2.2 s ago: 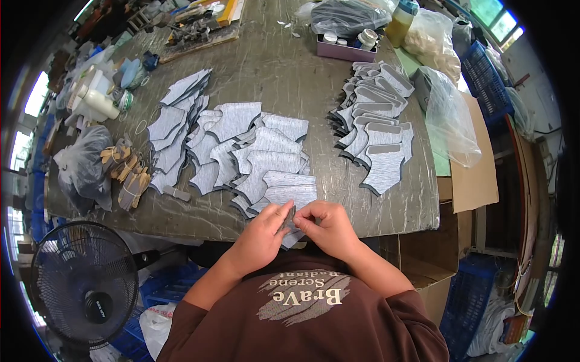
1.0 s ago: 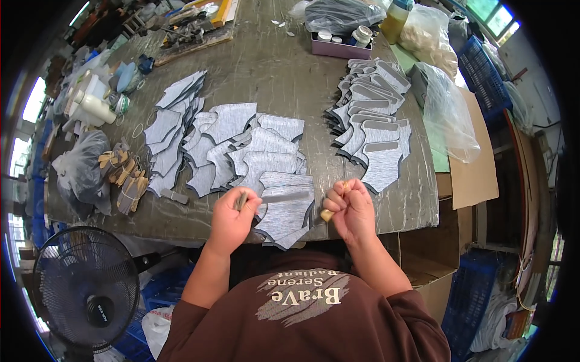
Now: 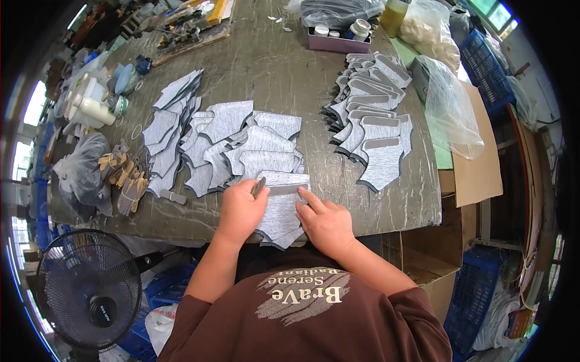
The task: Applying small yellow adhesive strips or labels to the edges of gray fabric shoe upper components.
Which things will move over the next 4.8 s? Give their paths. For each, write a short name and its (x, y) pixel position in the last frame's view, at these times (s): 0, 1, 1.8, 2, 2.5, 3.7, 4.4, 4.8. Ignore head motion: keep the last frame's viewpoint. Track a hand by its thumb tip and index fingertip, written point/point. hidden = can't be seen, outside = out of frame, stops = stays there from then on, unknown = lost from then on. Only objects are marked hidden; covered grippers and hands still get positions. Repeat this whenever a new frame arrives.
bundle of gray adhesive strips: (258, 187) (274, 203) (281, 209) (277, 206) (235, 187) (263, 173) (264, 199) (266, 215)
bunch of yellow backing papers: hidden hidden hidden hidden (328, 188) hidden (341, 206) (385, 182)
gray fabric shoe piece: (282, 209) (373, 160) (378, 160) (378, 160) (378, 160) (378, 160) (378, 160) hidden
gray fabric shoe piece: hidden (276, 190) (276, 190) (276, 190) (276, 190) (276, 190) (308, 180) (375, 154)
gray fabric shoe piece: hidden (287, 230) (287, 230) (287, 230) (287, 230) (287, 230) (287, 230) (307, 206)
gray adhesive strip: (285, 190) hidden (383, 141) (383, 141) (383, 141) (383, 141) (383, 141) hidden
gray adhesive strip: hidden hidden hidden (288, 213) (281, 185) (287, 179) (325, 161) (397, 136)
left hand: (264, 191)/(258, 193) (279, 207)/(283, 187) (288, 218)/(291, 189) (286, 219)/(293, 200) (259, 193)/(255, 192) (266, 177)/(261, 171) (280, 215)/(279, 195) (286, 222)/(279, 221)
right hand: (302, 217)/(302, 208) (368, 147)/(368, 140) (293, 210)/(292, 208) (293, 204)/(293, 208) (332, 173)/(336, 176) (296, 213)/(294, 200) (341, 166)/(336, 167) (404, 149)/(397, 146)

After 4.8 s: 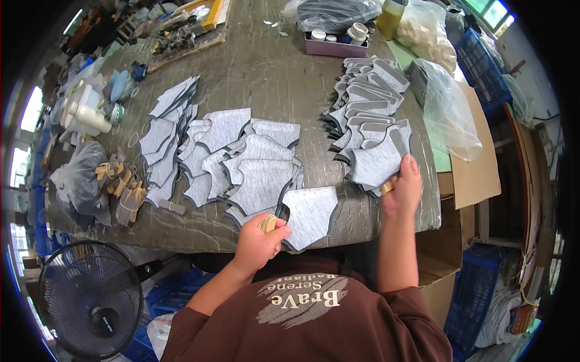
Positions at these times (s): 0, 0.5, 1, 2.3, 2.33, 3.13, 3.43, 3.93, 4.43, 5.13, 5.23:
bundle of gray adhesive strips: (267, 224) (276, 218) (302, 224) (286, 233) (278, 228) (280, 205) (277, 205) (286, 208) (286, 214) (287, 225) (288, 223)
bunch of yellow backing papers: (386, 188) hidden hidden (325, 223) (335, 217) hidden hidden hidden hidden (310, 224) (311, 224)
gray fabric shoe piece: (376, 161) (388, 163) stops
gray fabric shoe piece: (309, 214) (308, 214) (310, 231) (310, 231) (310, 231) (310, 231) (310, 231) (310, 231) (364, 210) (386, 192) (386, 192)
gray fabric shoe piece: (261, 183) (261, 183) (261, 183) (261, 183) (261, 183) (261, 183) (261, 183) (261, 183) (270, 176) (260, 162) (260, 162)
gray adhesive strip: hidden hidden hidden (309, 226) (309, 226) (312, 210) (310, 210) (310, 210) (365, 187) (386, 173) (386, 173)
left hand: (287, 230)/(280, 229) (278, 223)/(286, 208) (304, 236)/(308, 208) (299, 234)/(295, 231) (294, 230)/(290, 228) (292, 210)/(288, 214) (290, 210)/(287, 214) (290, 212)/(284, 211) (268, 198)/(260, 186) (280, 231)/(287, 201) (281, 231)/(288, 201)
right hand: (405, 154)/(398, 151) (321, 220)/(319, 202) (313, 227)/(314, 224) (332, 212)/(331, 217) (343, 207)/(344, 212) (327, 231)/(330, 223) (327, 232)/(329, 223) (327, 232)/(330, 222) (380, 188)/(381, 175) (291, 229)/(291, 227) (292, 229)/(292, 228)

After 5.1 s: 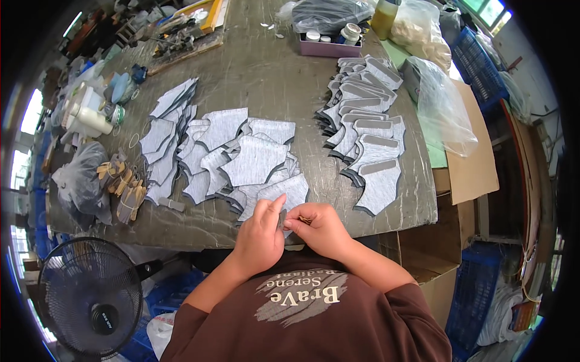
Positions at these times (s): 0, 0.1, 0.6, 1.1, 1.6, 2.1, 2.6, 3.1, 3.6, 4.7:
bundle of gray adhesive strips: (282, 220) (283, 219) (283, 218) (267, 210) (278, 239) (252, 191) (252, 188) (258, 190) (260, 194) (278, 217)
bunch of yellow backing papers: (304, 219) (306, 220) (305, 219) (300, 223) (296, 226) (304, 216) (311, 206) (318, 196) hidden hidden
gray fabric shoe piece: (287, 195) (287, 195) (287, 195) (287, 195) (287, 195) (287, 195) (287, 195) (285, 208) (370, 180) (373, 180)
gray fabric shoe piece: (255, 160) (255, 160) (255, 160) (255, 160) (255, 160) (255, 160) (255, 160) (255, 160) (266, 169) (266, 185)
gray adhesive strip: hidden hidden hidden (289, 215) (286, 202) (284, 191) (281, 189) (286, 188) (374, 158) (376, 159)
left hand: (276, 227)/(282, 196) (277, 227)/(283, 197) (278, 226)/(287, 199) (275, 211)/(284, 203) (273, 240)/(279, 229) (261, 194)/(258, 197) (262, 192)/(259, 195) (263, 194)/(256, 191) (261, 201)/(259, 186) (289, 229)/(288, 192)
right hand: (286, 224)/(286, 223) (287, 224)/(288, 223) (287, 221)/(288, 222) (294, 213)/(296, 217) (297, 223)/(298, 226) (299, 215)/(295, 203) (296, 213)/(294, 204) (303, 202)/(309, 185) (391, 153)/(393, 148) (286, 216)/(286, 219)

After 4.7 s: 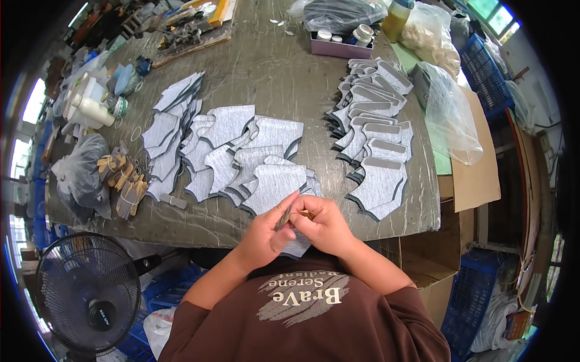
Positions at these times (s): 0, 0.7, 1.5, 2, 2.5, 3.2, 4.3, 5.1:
bundle of gray adhesive strips: (283, 219) (278, 232) (248, 161) (252, 160) (248, 158) (254, 163) hidden (295, 209)
bunch of yellow backing papers: hidden (294, 214) (294, 200) hidden hidden hidden hidden (310, 214)
gray fabric shoe piece: (275, 187) (275, 187) (275, 187) (275, 187) (275, 187) (275, 187) (307, 169) (373, 177)
gray fabric shoe piece: (296, 244) (296, 244) (296, 244) (296, 244) (296, 244) (296, 244) (300, 225) (298, 234)
gray adhesive strip: hidden hidden (279, 171) (281, 173) (280, 171) (281, 173) (334, 152) (380, 161)
left hand: (294, 231)/(293, 194) (272, 227)/(285, 221) (260, 169)/(257, 171) (262, 169)/(260, 171) (259, 167)/(258, 169) (262, 171)/(258, 172) (282, 241)/(293, 225) (315, 246)/(295, 180)
right hand: (291, 217)/(291, 221) (292, 212)/(289, 219) (299, 204)/(292, 190) (296, 202)/(292, 191) (299, 203)/(292, 191) (300, 204)/(295, 192) (329, 169)/(329, 166) (301, 217)/(299, 213)

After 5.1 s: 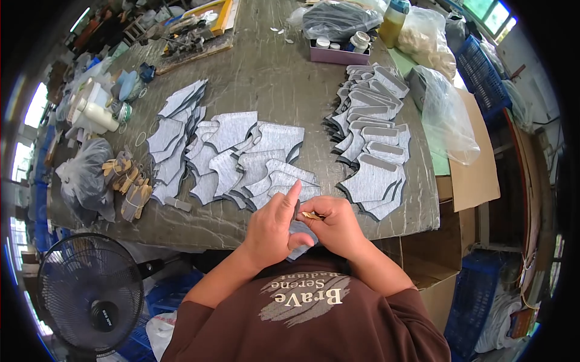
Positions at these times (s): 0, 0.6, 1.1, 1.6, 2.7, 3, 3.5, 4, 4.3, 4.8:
bundle of gray adhesive strips: (295, 210) (285, 220) (287, 220) (288, 219) (254, 215) (255, 216) (261, 214) (258, 218) (290, 219) (290, 219)
bunch of yellow backing papers: (311, 215) (311, 216) (309, 222) (311, 218) (308, 240) (308, 238) (313, 233) (318, 226) (321, 222) (310, 221)
gray fabric shoe piece: (301, 235) (301, 235) (301, 235) (301, 235) (301, 235) (301, 235) (301, 235) (364, 213) (378, 193) (378, 193)
gray adhesive strip: hidden hidden hidden hidden (294, 211) (294, 211) (295, 209) (367, 188) (381, 173) (381, 173)
left hand: (316, 246)/(296, 183) (299, 235)/(294, 191) (311, 244)/(296, 189) (282, 220)/(300, 200) (271, 216)/(268, 218) (271, 215)/(269, 219) (270, 214)/(266, 214) (257, 209)/(271, 197) (303, 248)/(294, 191) (309, 252)/(295, 193)
right hand: (301, 218)/(300, 215) (296, 219)/(292, 217) (299, 225)/(297, 220) (297, 216)/(296, 223) (306, 238)/(302, 228) (307, 237)/(303, 227) (311, 235)/(306, 221) (383, 186)/(381, 177) (311, 222)/(309, 216) (298, 223)/(294, 221)

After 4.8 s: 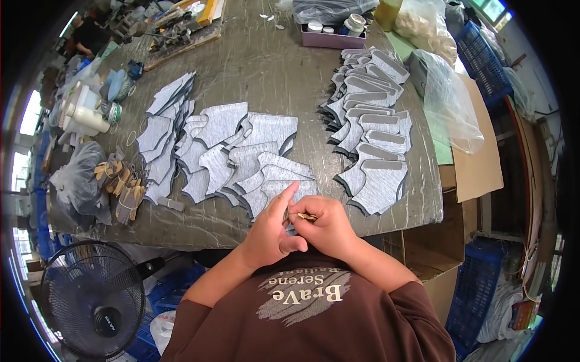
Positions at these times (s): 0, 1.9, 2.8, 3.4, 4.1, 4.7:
bundle of gray adhesive strips: (286, 215) (262, 182) (252, 201) (263, 204) (279, 209) (272, 213)
gray fabric shoe piece: (286, 198) (286, 198) (369, 178) (373, 183) stops
gray adhesive strip: hidden (293, 187) (375, 152) (381, 165) stops
left hand: (306, 251)/(291, 187) (270, 185)/(265, 185) (267, 198)/(268, 188) (308, 238)/(284, 184) (270, 230)/(287, 183) (275, 209)/(296, 191)
right hand: (295, 219)/(291, 217) (303, 221)/(302, 209) (394, 167)/(389, 160) (289, 217)/(290, 215) (285, 214)/(287, 214) (291, 207)/(290, 214)

